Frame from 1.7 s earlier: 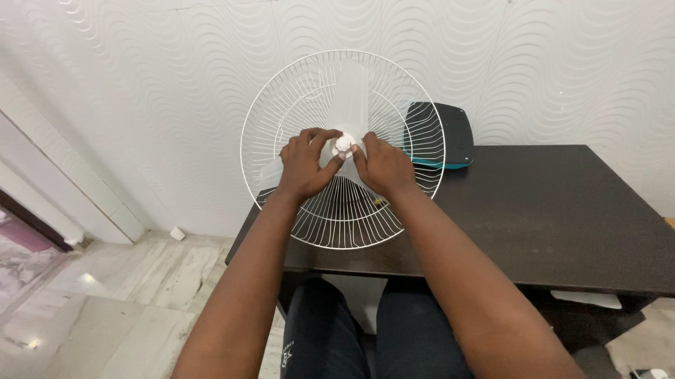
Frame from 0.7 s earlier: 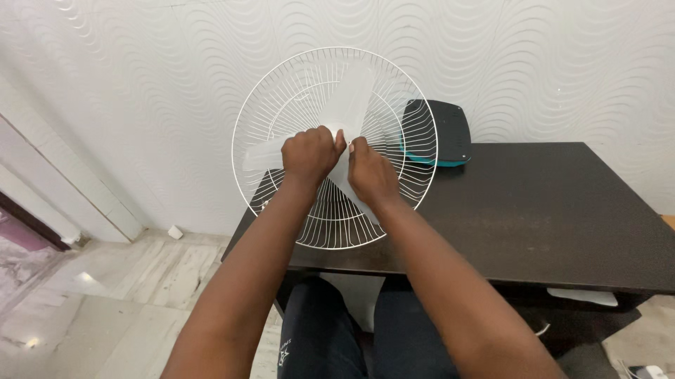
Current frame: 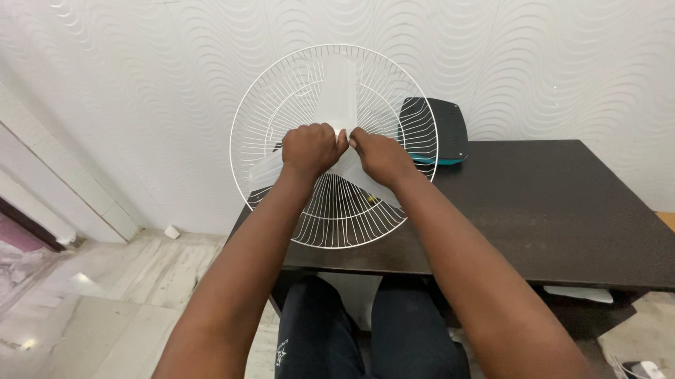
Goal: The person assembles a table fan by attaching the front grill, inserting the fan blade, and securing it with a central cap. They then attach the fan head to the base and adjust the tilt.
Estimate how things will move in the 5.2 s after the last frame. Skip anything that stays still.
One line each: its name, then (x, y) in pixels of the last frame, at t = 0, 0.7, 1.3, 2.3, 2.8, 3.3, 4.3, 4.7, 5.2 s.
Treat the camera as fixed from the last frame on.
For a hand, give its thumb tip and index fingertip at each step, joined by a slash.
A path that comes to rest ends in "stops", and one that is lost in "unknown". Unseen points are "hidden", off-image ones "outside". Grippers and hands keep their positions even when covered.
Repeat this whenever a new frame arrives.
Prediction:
right hand: (354, 140)/(357, 141) (350, 151)/(352, 150) (346, 160)/(349, 160) (350, 153)/(352, 153) (354, 149)/(356, 146) (354, 144)/(355, 143) (356, 158)/(354, 162) (357, 154)/(357, 155) (347, 165)/(347, 166)

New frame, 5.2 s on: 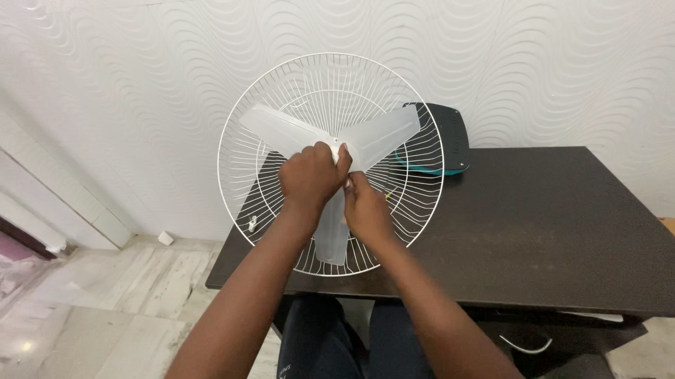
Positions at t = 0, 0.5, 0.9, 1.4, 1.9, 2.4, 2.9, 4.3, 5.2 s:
left hand: (343, 146)/(321, 165) (337, 148)/(319, 167) (361, 188)/(344, 180) (371, 212)/(376, 200) (417, 239)/(408, 212) (401, 243)/(410, 223) (400, 246)/(409, 222) (397, 247)/(407, 222) (399, 242)/(407, 222)
right hand: (344, 181)/(344, 182) (420, 170)/(434, 164) (434, 189)/(421, 186) (430, 191)/(421, 190) (423, 198)/(418, 197) (430, 182)/(439, 172) (409, 184)/(432, 145) (443, 164)/(473, 149) (476, 179)/(502, 174)

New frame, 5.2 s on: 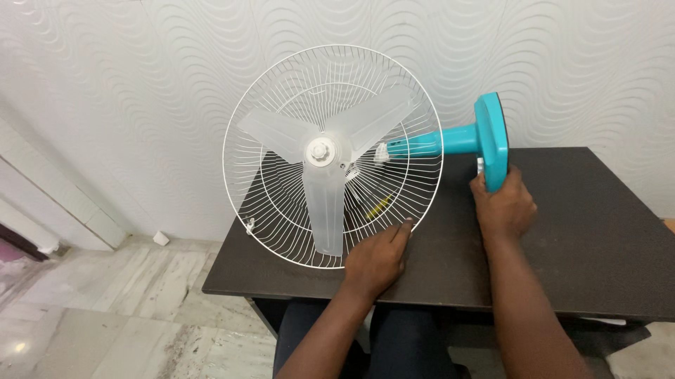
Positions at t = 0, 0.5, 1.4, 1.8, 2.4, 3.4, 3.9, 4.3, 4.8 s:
left hand: (402, 240)/(409, 220) (408, 234)/(410, 219) (409, 242)/(391, 231) (409, 233)/(390, 224) (413, 227)/(394, 201) (416, 215)/(399, 196) (415, 216)/(401, 197) (410, 212)/(401, 196) (400, 199)/(390, 191)
right hand: (479, 178)/(505, 173) (479, 180)/(505, 177) (478, 190)/(509, 173) (479, 189)/(506, 176) (480, 192)/(505, 185) (457, 201)/(495, 185) (460, 198)/(496, 184) (462, 201)/(501, 182) (466, 207)/(507, 189)

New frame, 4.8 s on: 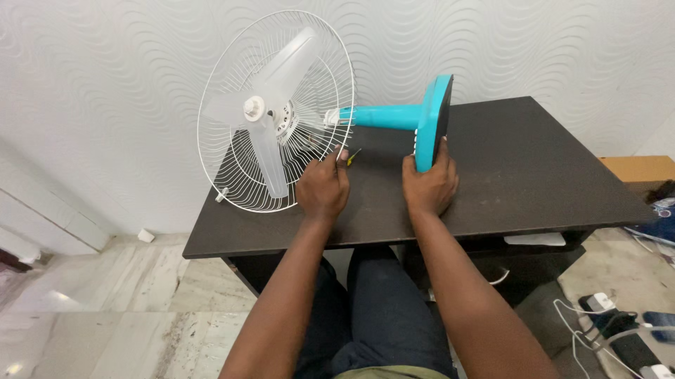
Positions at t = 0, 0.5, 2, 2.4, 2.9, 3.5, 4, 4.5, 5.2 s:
left hand: (346, 153)/(339, 149) (356, 153)/(349, 148) (342, 165)/(341, 159) (333, 190)/(330, 184) (323, 168)/(324, 163) (325, 154)/(323, 151) (325, 152)/(325, 141) (329, 151)/(328, 147) (341, 154)/(343, 141)
right hand: (411, 159)/(444, 140) (411, 161)/(446, 140) (414, 162)/(449, 142) (414, 161)/(450, 140) (418, 162)/(449, 142) (427, 160)/(440, 165) (425, 160)/(439, 165) (425, 161)/(439, 169) (422, 167)/(460, 145)

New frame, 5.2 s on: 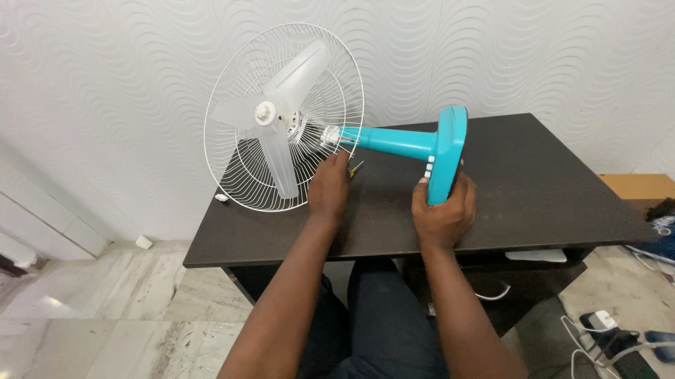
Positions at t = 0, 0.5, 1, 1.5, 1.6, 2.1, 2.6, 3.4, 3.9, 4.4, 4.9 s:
teal and white table fan: (310, 126) (316, 126) (317, 125) (319, 124) (319, 123) (319, 122) (327, 94) (354, 70) (366, 86) (366, 96) (365, 95)
left hand: (344, 169)/(346, 156) (356, 162)/(356, 156) (359, 160)/(358, 153) (365, 167)/(369, 157) (365, 165)/(369, 157) (363, 162)/(368, 156) (369, 154)/(375, 142) (362, 147)/(364, 146) (354, 145)/(357, 147) (351, 158)/(353, 151) (349, 160)/(355, 148)
right hand: (423, 183)/(460, 162) (417, 190)/(455, 169) (415, 195)/(455, 171) (401, 194)/(443, 172) (401, 193)/(443, 171) (402, 186)/(442, 167) (405, 180)/(410, 175) (375, 177)/(381, 190) (376, 193)/(407, 143) (378, 194)/(392, 172) (378, 193)/(392, 173)

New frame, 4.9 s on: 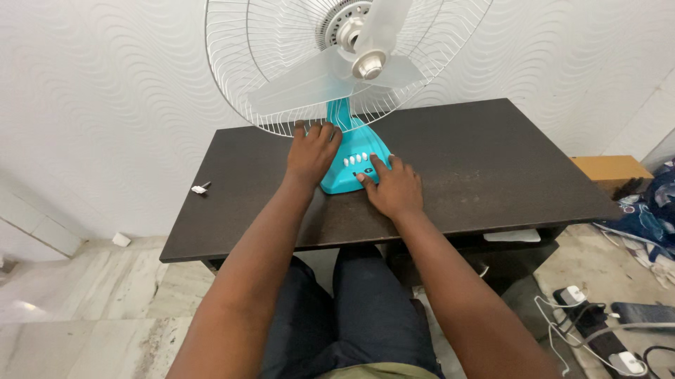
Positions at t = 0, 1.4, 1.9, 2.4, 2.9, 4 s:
teal and white table fan: (344, 76) (338, 78) (318, 77) (308, 77) (308, 75) (314, 70)
bolt with white knob: (200, 188) (200, 188) (200, 188) (203, 187) (250, 162) (361, 160)
left hand: (329, 143)/(335, 130) (304, 170)/(302, 165) (271, 178)/(264, 183) (226, 185)/(213, 179) (252, 176)/(249, 169) (342, 192)/(333, 161)
right hand: (359, 176)/(372, 156) (334, 183)/(355, 170) (326, 194)/(334, 169) (309, 200)/(317, 175) (310, 195)/(318, 174) (362, 158)/(363, 156)

